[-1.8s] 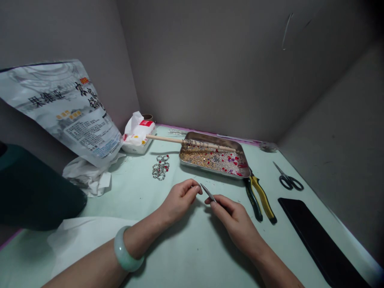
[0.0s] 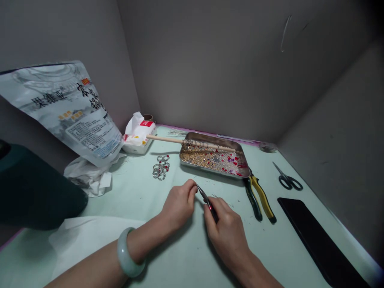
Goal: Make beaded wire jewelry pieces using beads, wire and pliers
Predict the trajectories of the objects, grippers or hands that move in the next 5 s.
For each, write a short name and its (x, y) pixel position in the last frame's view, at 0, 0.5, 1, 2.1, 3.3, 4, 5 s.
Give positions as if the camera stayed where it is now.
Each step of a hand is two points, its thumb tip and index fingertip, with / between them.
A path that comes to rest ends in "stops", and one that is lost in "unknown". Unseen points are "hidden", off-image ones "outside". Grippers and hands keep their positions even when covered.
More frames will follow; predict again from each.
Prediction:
small black and red needle-nose pliers: (208, 202) (213, 200) (216, 201) (214, 209) (214, 212) (216, 199) (211, 200)
small wire jewelry piece: (196, 185) (198, 185) (198, 190) (196, 204) (196, 207) (198, 187) (197, 185)
left hand: (197, 188)/(198, 195) (201, 185)/(200, 194) (201, 191)/(199, 202) (197, 204)/(196, 214) (196, 208)/(196, 216) (198, 189)/(199, 196) (199, 187)/(201, 194)
right hand: (207, 207)/(204, 203) (211, 204)/(207, 200) (216, 208)/(210, 201) (218, 214)/(208, 204) (218, 218)/(207, 211) (214, 203)/(208, 196) (209, 205)/(205, 198)

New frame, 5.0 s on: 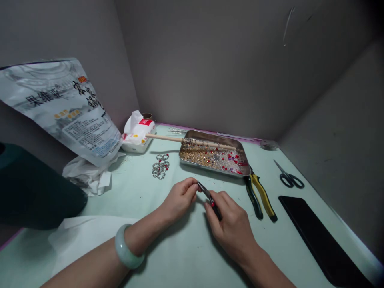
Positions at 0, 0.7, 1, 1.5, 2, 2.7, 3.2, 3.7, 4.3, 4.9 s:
small black and red needle-nose pliers: (211, 198) (211, 200) (211, 198) (214, 198) (215, 200) (216, 203) (216, 204) (216, 205) (216, 203) (216, 197)
small wire jewelry piece: (197, 183) (198, 184) (197, 184) (197, 187) (197, 192) (198, 197) (198, 199) (198, 201) (198, 196) (198, 185)
left hand: (199, 185)/(201, 193) (199, 185)/(201, 193) (199, 184)/(200, 191) (198, 187)/(198, 194) (198, 192)/(198, 202) (200, 197)/(200, 207) (202, 200)/(203, 211) (201, 201)/(203, 211) (201, 198)/(201, 206) (200, 186)/(201, 193)
right hand: (209, 204)/(205, 197) (209, 203)/(207, 196) (209, 203)/(206, 194) (213, 203)/(209, 191) (217, 206)/(209, 195) (219, 207)/(209, 199) (220, 210)/(209, 203) (219, 210)/(209, 203) (219, 207)/(211, 202) (215, 201)/(210, 193)

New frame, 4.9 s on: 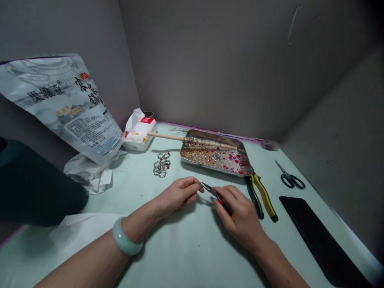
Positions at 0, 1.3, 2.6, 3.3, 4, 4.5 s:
right hand: (217, 200)/(211, 192) (210, 201)/(206, 198) (210, 201)/(206, 197) (210, 200)/(203, 198) (210, 200)/(203, 203) (211, 202)/(207, 200)

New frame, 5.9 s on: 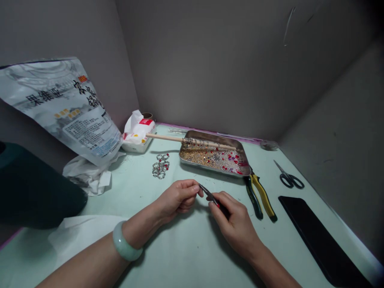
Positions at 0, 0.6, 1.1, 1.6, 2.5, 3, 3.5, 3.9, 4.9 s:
small wire jewelry piece: (199, 186) (198, 183) (199, 183) (198, 183) (196, 184) (198, 186) (197, 190) (197, 194) (198, 196)
left hand: (201, 186)/(201, 195) (200, 184)/(199, 192) (200, 184)/(201, 191) (197, 185)/(201, 191) (196, 185)/(199, 192) (199, 187)/(199, 195) (196, 191)/(197, 200) (197, 196)/(198, 204) (196, 196)/(201, 204)
right hand: (211, 203)/(207, 204) (211, 202)/(207, 197) (211, 202)/(208, 196) (211, 203)/(208, 197) (208, 204)/(205, 200) (215, 201)/(210, 195) (217, 201)/(212, 195) stops

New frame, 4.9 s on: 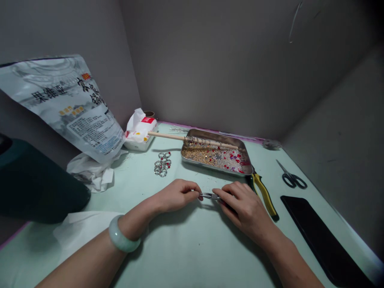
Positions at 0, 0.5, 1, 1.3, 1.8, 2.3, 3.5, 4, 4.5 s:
small black and red needle-nose pliers: (216, 198) (216, 198) (217, 200) (216, 199) (220, 195) (217, 197) (202, 205) (222, 213) (228, 232)
small wire jewelry piece: (200, 194) (200, 194) (200, 194) (199, 191) (200, 184) (201, 183) (182, 171) (210, 227) (214, 246)
left hand: (198, 194)/(203, 202) (198, 195)/(201, 203) (197, 196)/(201, 204) (197, 194)/(201, 202) (201, 185)/(202, 193) (202, 184)/(204, 190) (187, 172)/(187, 173) (217, 237)/(215, 227) (217, 256)/(218, 243)
right hand: (222, 200)/(214, 193) (222, 201)/(214, 194) (221, 203)/(213, 198) (220, 204)/(212, 200) (218, 199)/(213, 195) (215, 200)/(209, 197) (207, 207)/(207, 204) (223, 221)/(221, 212) (227, 240)/(223, 226)

